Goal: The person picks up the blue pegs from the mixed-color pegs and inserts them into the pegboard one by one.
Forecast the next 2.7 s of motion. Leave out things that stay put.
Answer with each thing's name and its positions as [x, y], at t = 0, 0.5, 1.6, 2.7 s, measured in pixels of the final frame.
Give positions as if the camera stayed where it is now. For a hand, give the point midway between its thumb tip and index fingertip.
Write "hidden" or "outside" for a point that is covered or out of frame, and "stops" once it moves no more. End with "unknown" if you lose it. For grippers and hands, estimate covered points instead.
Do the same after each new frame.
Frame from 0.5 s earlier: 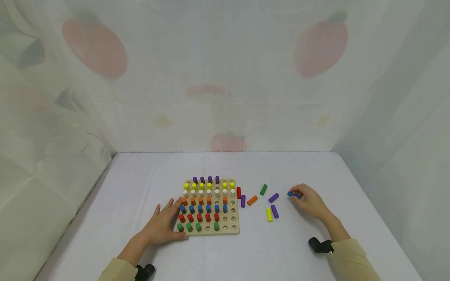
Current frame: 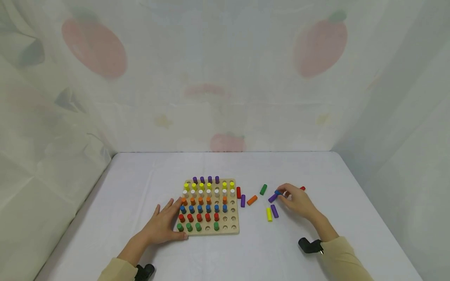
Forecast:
blue wooden peg: [279, 193] [265, 195] [239, 202] [233, 207]
right hand: [274, 195] [258, 198] [233, 204] [227, 209]

